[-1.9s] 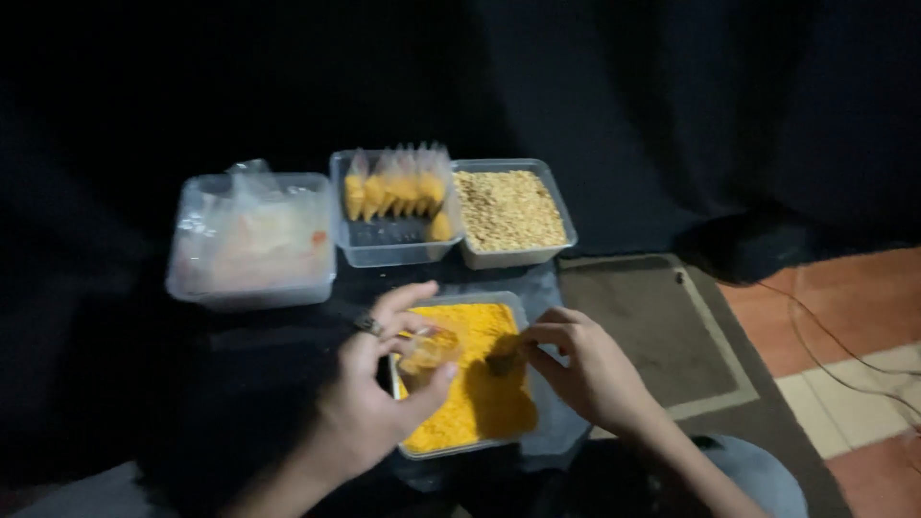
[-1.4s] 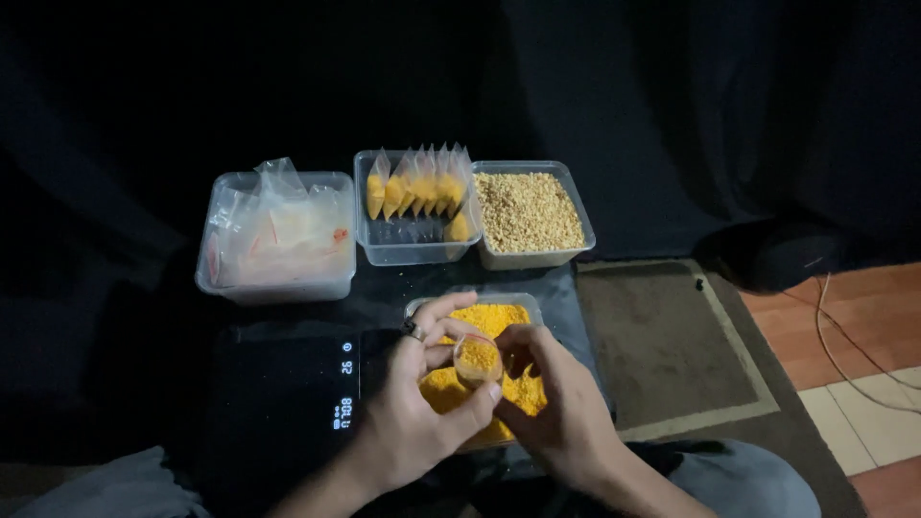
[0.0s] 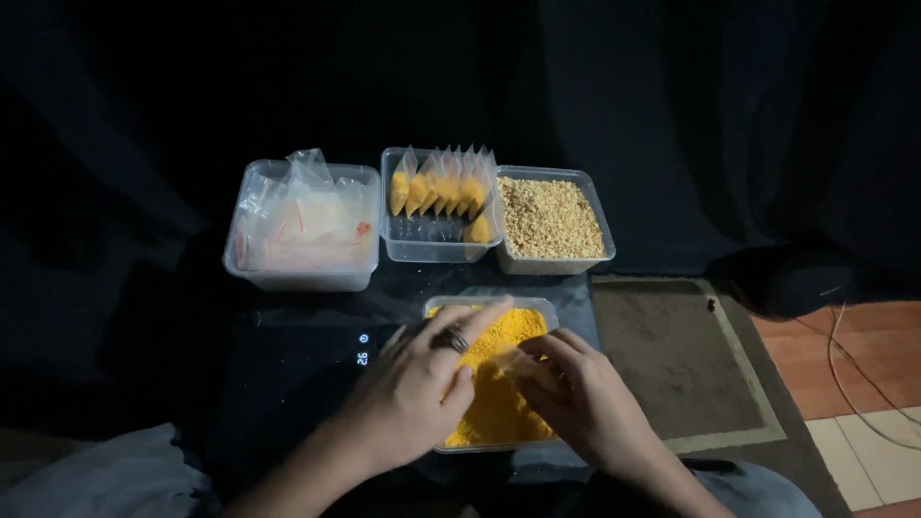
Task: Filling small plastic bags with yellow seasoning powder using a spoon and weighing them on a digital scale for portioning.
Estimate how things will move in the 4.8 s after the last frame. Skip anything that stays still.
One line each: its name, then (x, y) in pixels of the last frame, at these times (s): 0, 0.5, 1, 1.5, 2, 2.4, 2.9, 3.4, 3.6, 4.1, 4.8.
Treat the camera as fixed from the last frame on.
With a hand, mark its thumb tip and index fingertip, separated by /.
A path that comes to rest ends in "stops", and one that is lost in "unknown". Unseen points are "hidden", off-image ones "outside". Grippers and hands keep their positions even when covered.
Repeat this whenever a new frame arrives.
small zip bag of yellow powder: (504, 368) (500, 375) (507, 372) (513, 360) (524, 369) (519, 381) (512, 387) (518, 394) (526, 390) (535, 386) (513, 382)
left hand: (469, 373)/(508, 299) (454, 390)/(508, 335) (460, 389)/(509, 331) (466, 367)/(485, 316) (499, 401)/(485, 391) (533, 414)/(509, 398) (525, 427)/(516, 364) (527, 424)/(503, 415) (546, 444)/(507, 397) (546, 430)/(515, 408) (510, 400)/(507, 361)
right hand: (518, 384)/(511, 365) (513, 383)/(513, 365) (517, 380)/(515, 364) (523, 375)/(528, 371) (543, 359)/(527, 339) (543, 361)/(522, 351) (545, 365)/(522, 356) (551, 365)/(523, 363) (561, 362)/(538, 352) (571, 357)/(549, 344) (544, 365)/(537, 327)

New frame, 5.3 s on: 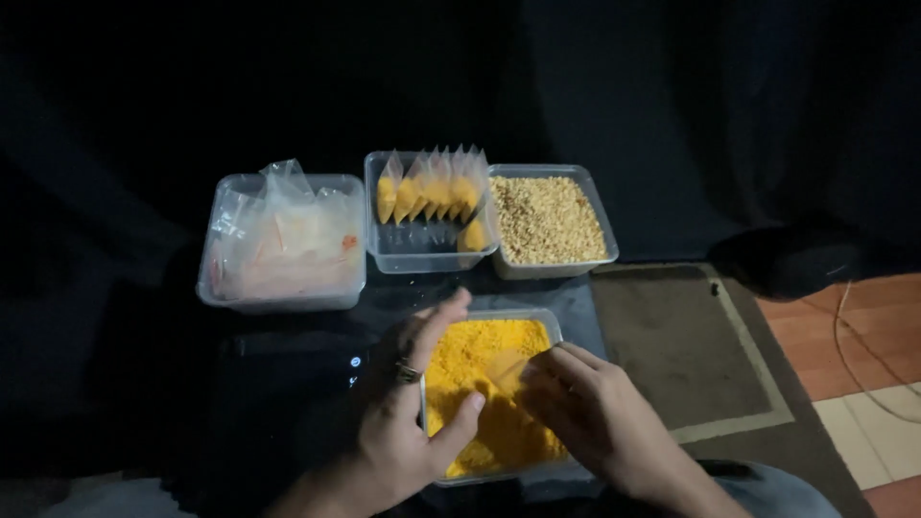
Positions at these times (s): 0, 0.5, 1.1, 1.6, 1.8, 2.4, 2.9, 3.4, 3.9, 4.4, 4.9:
small zip bag of yellow powder: (509, 374) (520, 393) (528, 387) (497, 421) (502, 418) (519, 419) (451, 261) (470, 225) (460, 221) (461, 231) (462, 241)
left hand: (478, 398)/(465, 302) (466, 419)/(514, 359) (475, 394)/(473, 366) (486, 406)/(474, 416) (500, 446)/(496, 393) (516, 408)/(505, 406) (452, 227)/(445, 242) (492, 226)/(465, 257) (522, 235)/(451, 213) (529, 236)/(495, 235) (293, 222)/(304, 213)
right hand: (522, 392)/(529, 391) (533, 406)/(533, 393) (542, 404)/(546, 407) (523, 405)/(504, 392) (525, 407)/(505, 400) (530, 418)/(523, 404) (652, 315)/(649, 361) (669, 321)/(665, 368) (644, 322)/(635, 360) (621, 328)/(617, 361) (624, 368)/(638, 400)

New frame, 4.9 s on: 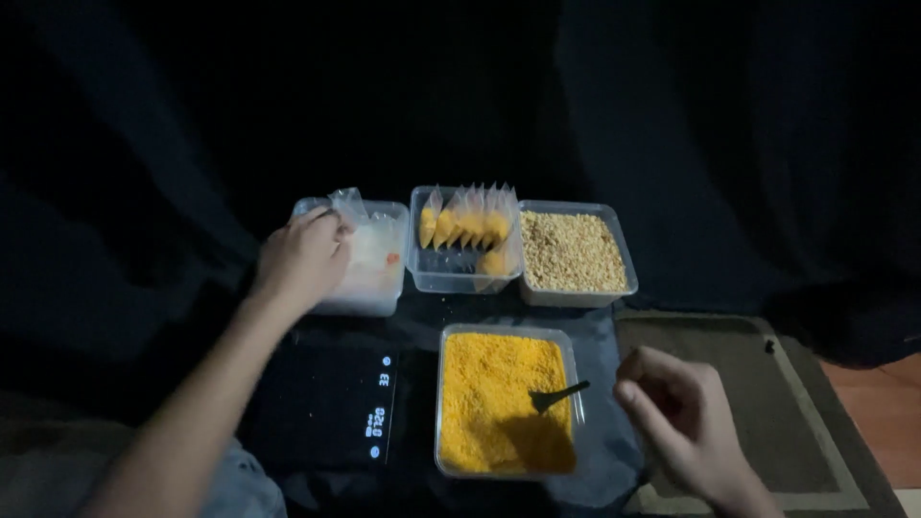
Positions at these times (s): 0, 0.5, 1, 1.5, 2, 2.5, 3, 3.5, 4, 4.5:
small clear zip bag with red seal line: hidden hidden hidden (327, 254) (495, 393) (498, 365) (495, 391) (512, 422) (486, 395) (500, 373)
left hand: (345, 240)/(355, 235) (344, 274)/(336, 259) (330, 235)/(331, 242) (348, 250)/(350, 251) (481, 371)/(481, 378) (465, 351)/(463, 350) (492, 404)/(482, 344) (523, 456)/(511, 409) (495, 423)/(485, 384) (475, 368)/(451, 381)
right hand: (610, 376)/(626, 411) (553, 362)/(554, 374) (551, 365)/(553, 373) (551, 364)/(550, 373) (509, 407)/(525, 411) (528, 390)/(521, 383) (525, 389)/(530, 410) (495, 454)/(528, 439) (505, 399)/(506, 391) (545, 377)/(541, 384)

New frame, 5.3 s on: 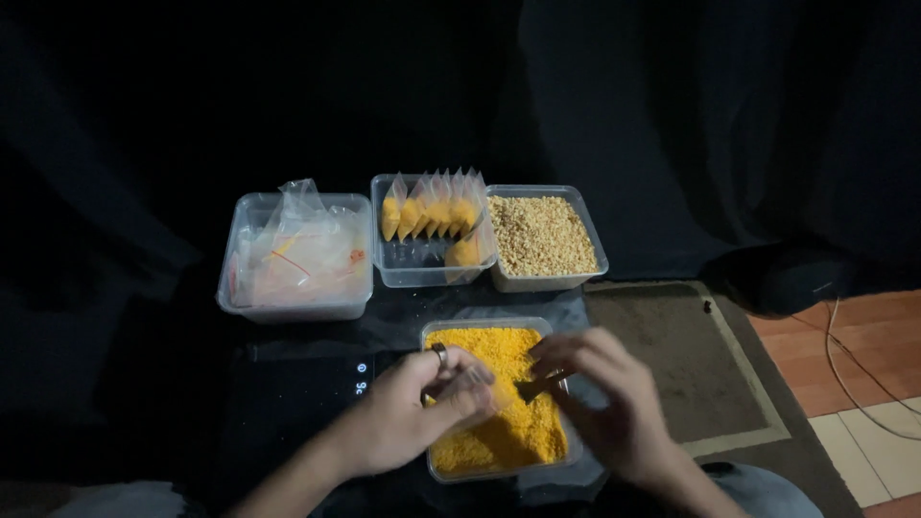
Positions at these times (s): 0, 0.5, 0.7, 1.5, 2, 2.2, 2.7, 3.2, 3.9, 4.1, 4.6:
small clear zip bag with red seal line: (463, 387) (450, 363) (451, 365) (426, 360) (450, 362) (454, 369) (456, 389) (470, 392) stops
small dark green spoon: (538, 384) (538, 384) (540, 385) (481, 392) (495, 398) (500, 397) (544, 352) (515, 379) (533, 375) (546, 359) (545, 357)
left hand: (485, 394)/(492, 384) (444, 336)/(477, 365) (449, 344)/(481, 368) (450, 355)/(446, 372) (474, 369)/(481, 373) (477, 380)/(472, 372) (486, 419)/(474, 393) (506, 419)/(496, 381) stops
right hand: (541, 385)/(537, 375) (580, 351)/(568, 326) (560, 374)/(565, 361) (514, 397)/(482, 400) (521, 385)/(501, 388) (513, 378)/(500, 389) (576, 327)/(557, 334) (565, 386)/(539, 380) (559, 347)/(540, 356) (582, 328)/(562, 336) (580, 352)/(555, 356)

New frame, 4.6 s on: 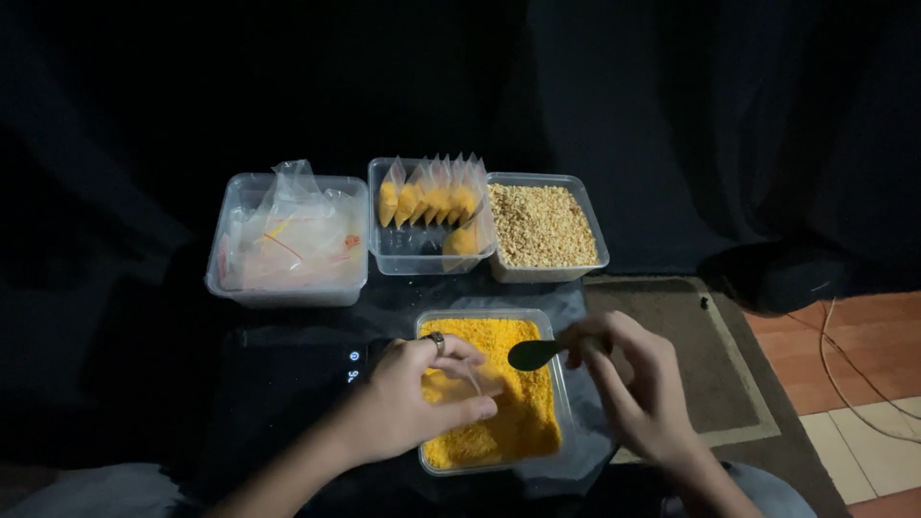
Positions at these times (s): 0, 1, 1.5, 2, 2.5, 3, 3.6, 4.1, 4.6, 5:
small clear zip bag with red seal line: (462, 381) (458, 382) (453, 380) (453, 375) (457, 384) (464, 388) (469, 394) (476, 396) (472, 381) (467, 368)
small dark green spoon: (543, 351) (501, 372) (512, 372) (539, 347) (528, 360) (522, 377) (514, 382) (551, 344) (524, 380) (544, 357)
left hand: (496, 408)/(484, 371) (489, 416)/(476, 372) (482, 406)/(477, 373) (482, 402)/(471, 365) (489, 409)/(481, 360) (494, 416)/(485, 377) (506, 424)/(493, 377) (510, 427)/(500, 381) (505, 412)/(495, 369) (493, 392)/(483, 364)
right hand: (578, 346)/(552, 349) (547, 364)/(520, 366) (531, 374)/(506, 372) (577, 323)/(554, 328) (574, 355)/(551, 359) (541, 359)/(520, 371) (554, 363)/(529, 367) (585, 332)/(563, 335) (529, 374)/(513, 382) (578, 322)/(556, 336)

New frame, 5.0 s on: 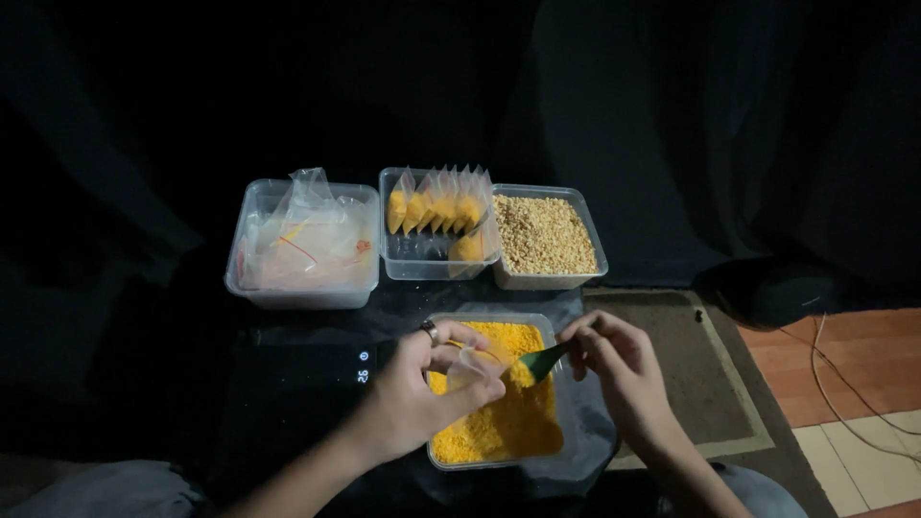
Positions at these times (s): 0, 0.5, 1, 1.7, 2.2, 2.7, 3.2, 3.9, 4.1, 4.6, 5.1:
small clear zip bag with red seal line: (473, 366) (479, 384) (452, 343) (477, 378) (478, 377) (459, 362) (469, 372) (454, 359) (454, 356) (469, 379) (467, 376)
small dark green spoon: (545, 358) (527, 369) (512, 400) (569, 339) (550, 348) (510, 381) (558, 335) (503, 362) (502, 368) (551, 342) (536, 357)
left hand: (499, 388)/(488, 363) (512, 414)/(503, 364) (482, 355)/(476, 327) (509, 397)/(497, 355) (501, 396)/(492, 357) (490, 384)/(485, 348) (498, 394)/(488, 352) (484, 376)/(477, 342) (482, 373)/(475, 341) (501, 403)/(489, 361) (495, 398)/(487, 362)
right hand: (578, 325)/(558, 338) (581, 369)/(554, 370) (531, 374)/(514, 390) (612, 321)/(582, 324) (578, 333)/(556, 336) (522, 360)/(505, 377) (597, 309)/(571, 321) (522, 349)/(501, 358) (508, 361)/(492, 370) (587, 320)/(561, 328) (564, 346)/(543, 350)

